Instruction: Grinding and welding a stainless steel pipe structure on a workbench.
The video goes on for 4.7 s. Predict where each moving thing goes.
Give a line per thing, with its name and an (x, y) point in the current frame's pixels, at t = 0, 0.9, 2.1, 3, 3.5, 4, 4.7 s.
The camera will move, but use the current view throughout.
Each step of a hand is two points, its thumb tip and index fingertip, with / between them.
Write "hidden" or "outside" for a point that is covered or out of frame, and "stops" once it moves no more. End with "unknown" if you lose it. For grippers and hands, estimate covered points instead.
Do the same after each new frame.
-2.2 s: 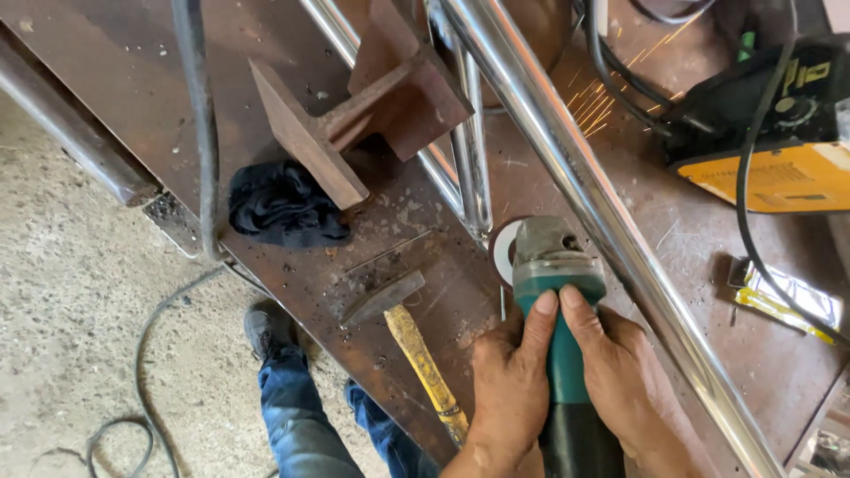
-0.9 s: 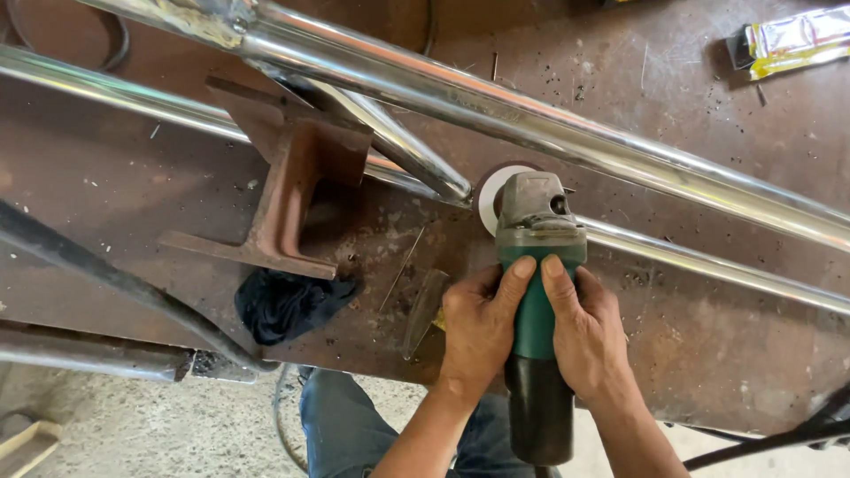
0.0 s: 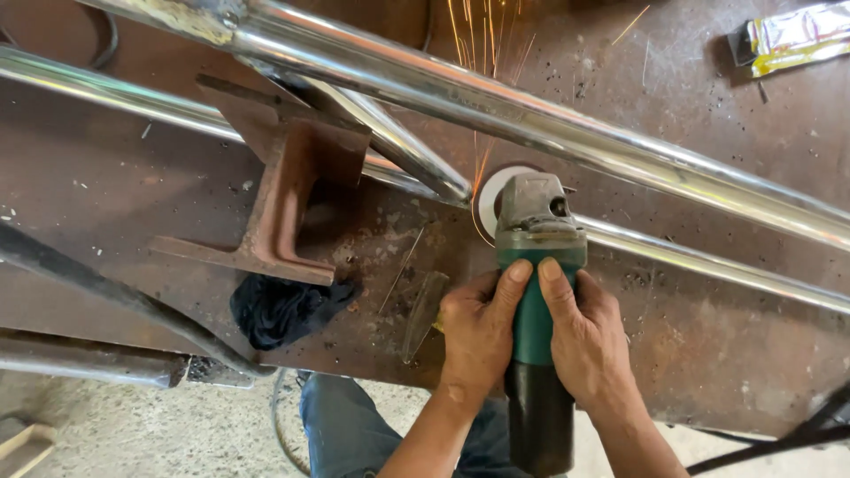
green angle grinder: (538, 308) (551, 328) (544, 315) (542, 315) (545, 317) (541, 314) (549, 309)
left hand: (525, 276)/(525, 300) (545, 322)/(530, 332) (513, 323)/(537, 319) (509, 318)/(533, 320) (512, 324)/(539, 314) (507, 323)/(536, 319) (503, 316)/(534, 317)
right hand: (549, 275)/(540, 297) (553, 318)/(551, 308) (538, 326)/(553, 301) (536, 326)/(550, 299) (539, 332)/(557, 287) (537, 330)/(552, 292) (548, 316)/(560, 292)

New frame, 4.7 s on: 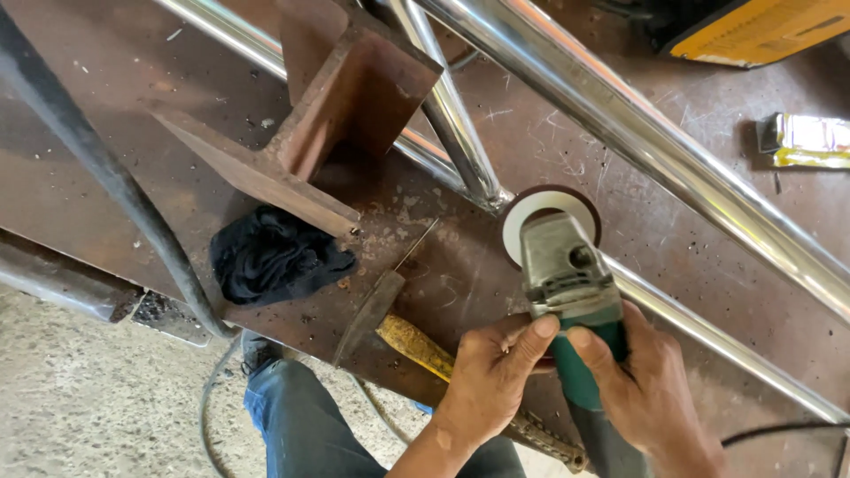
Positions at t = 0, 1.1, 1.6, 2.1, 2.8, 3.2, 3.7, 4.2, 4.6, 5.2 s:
green angle grinder: (582, 329) (567, 320) (563, 311) (552, 309) (552, 307) (580, 304) (588, 305) (572, 323) (559, 337) (559, 345)
left hand: (548, 328)/(566, 335) (539, 325)/(556, 332) (546, 313)/(545, 339) (532, 313)/(533, 337) (538, 313)/(535, 324) (573, 300)/(560, 322) (582, 285)/(567, 316) (565, 315)/(556, 324) (543, 338)/(547, 337) (545, 343)/(541, 348)
right hand: (576, 337)/(584, 315) (555, 335)/(587, 300) (568, 323)/(568, 305) (554, 314)/(545, 306) (559, 315)/(546, 304) (594, 307)/(578, 304) (601, 275)/(569, 289) (585, 310)/(567, 322) (563, 335)/(558, 346) (566, 345)/(559, 361)

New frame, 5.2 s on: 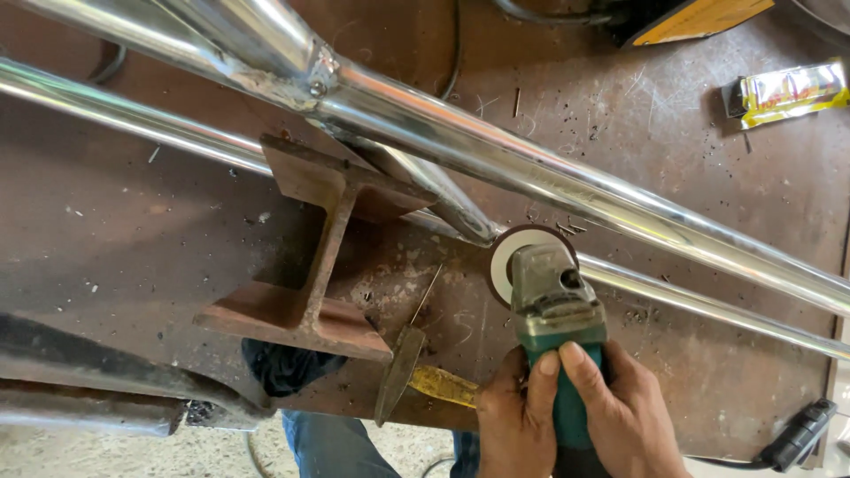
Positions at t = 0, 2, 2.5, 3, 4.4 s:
green angle grinder: (564, 356) (743, 390) (736, 429) (664, 376) (723, 373)
yellow-handled hammer: (442, 385) (442, 385) (442, 385) (442, 385) (500, 371)
small metal punch: hidden (434, 249) (434, 249) (434, 249) (376, 178)
right hand: (571, 355)/(569, 365) (624, 424)/(615, 341) (641, 441)/(622, 385) (588, 371)/(611, 320) (498, 431)/(487, 458)

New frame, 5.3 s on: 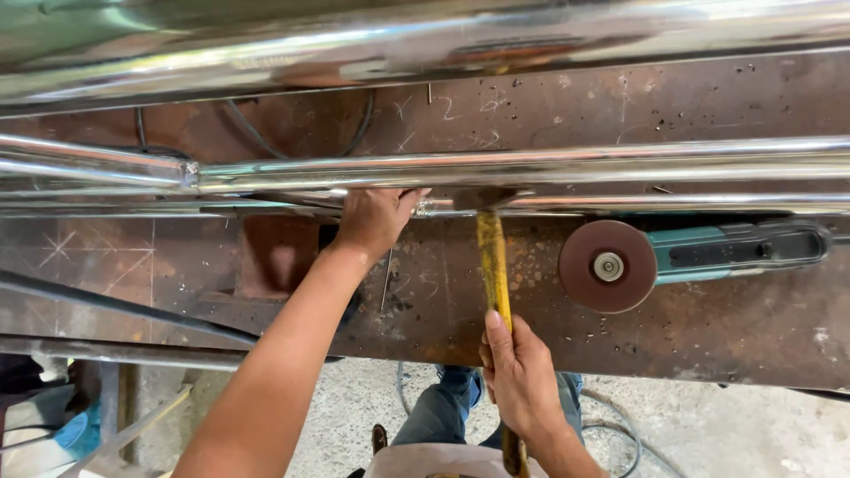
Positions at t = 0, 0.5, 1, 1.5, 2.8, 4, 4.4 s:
yellow-handled hammer: (497, 285) (495, 280) (498, 280) (513, 277) (516, 285) (509, 285) (496, 271)
small metal punch: (424, 194) (429, 191) (431, 194) (432, 196) (433, 182) (425, 166) (439, 169)
left hand: (426, 189)/(421, 189) (428, 192)/(426, 186) (427, 196)/(423, 185) (432, 195)/(416, 196) (429, 189)/(427, 183) (421, 172)/(415, 170) (431, 182)/(439, 172)
right hand: (494, 312)/(490, 344) (492, 291)/(482, 323) (500, 288)/(493, 321) (511, 280)/(504, 313) (514, 304)/(505, 340) (501, 304)/(494, 337) (488, 291)/(486, 325)

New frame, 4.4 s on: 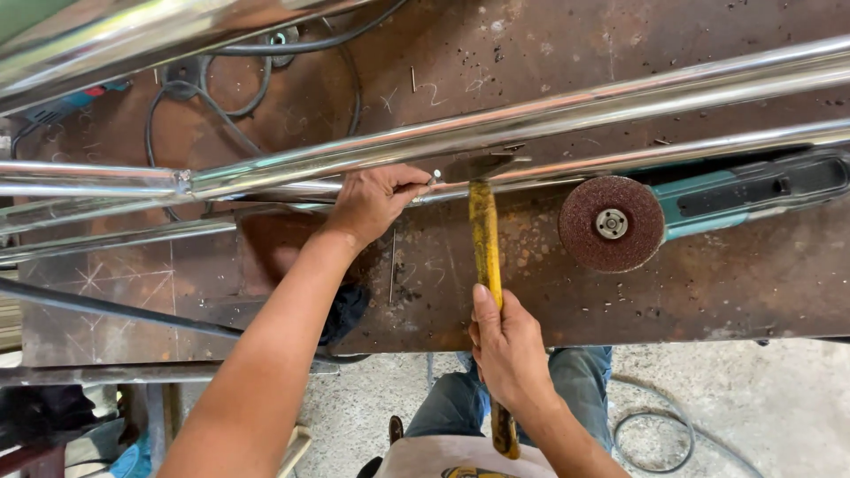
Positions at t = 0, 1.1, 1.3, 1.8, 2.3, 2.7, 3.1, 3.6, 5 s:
yellow-handled hammer: (489, 272) (501, 266) (514, 319) (526, 335) stops
small metal punch: (432, 177) (411, 171) (393, 208) (409, 278) (421, 331) (408, 301) stops
black welding electrode holder: hidden hidden hidden hidden outside outside (573, 298) (554, 273) (549, 300)
left hand: (421, 188)/(428, 179) (417, 181)/(408, 200) (412, 201)/(403, 195) (411, 299)/(405, 306) (426, 331)/(413, 342) (567, 395)/(564, 397) (506, 460)/(500, 469) unknown
right hand: (481, 292)/(480, 326) (496, 294)/(495, 331) (525, 356)/(545, 365) (657, 380)/(667, 363) outside (758, 438)/(735, 394) (596, 344)/(589, 346) (561, 296)/(551, 304) (567, 336)/(565, 344)

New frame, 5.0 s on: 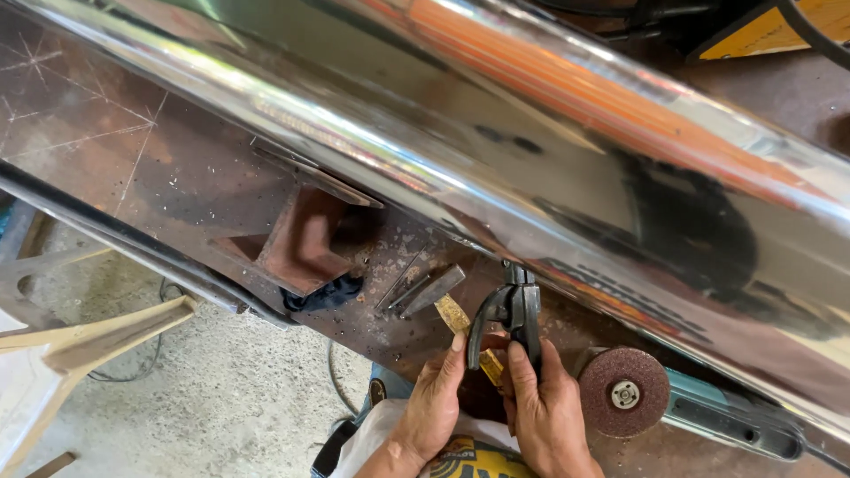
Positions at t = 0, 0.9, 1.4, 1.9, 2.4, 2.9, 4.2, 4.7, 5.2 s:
left hand: (462, 338)/(509, 342) (462, 339)/(508, 343) (460, 339)/(507, 342) (460, 340)/(504, 343) (458, 339)/(501, 360) (462, 339)/(506, 342) (459, 341)/(504, 345) (458, 340)/(505, 342) (455, 338)/(500, 349)

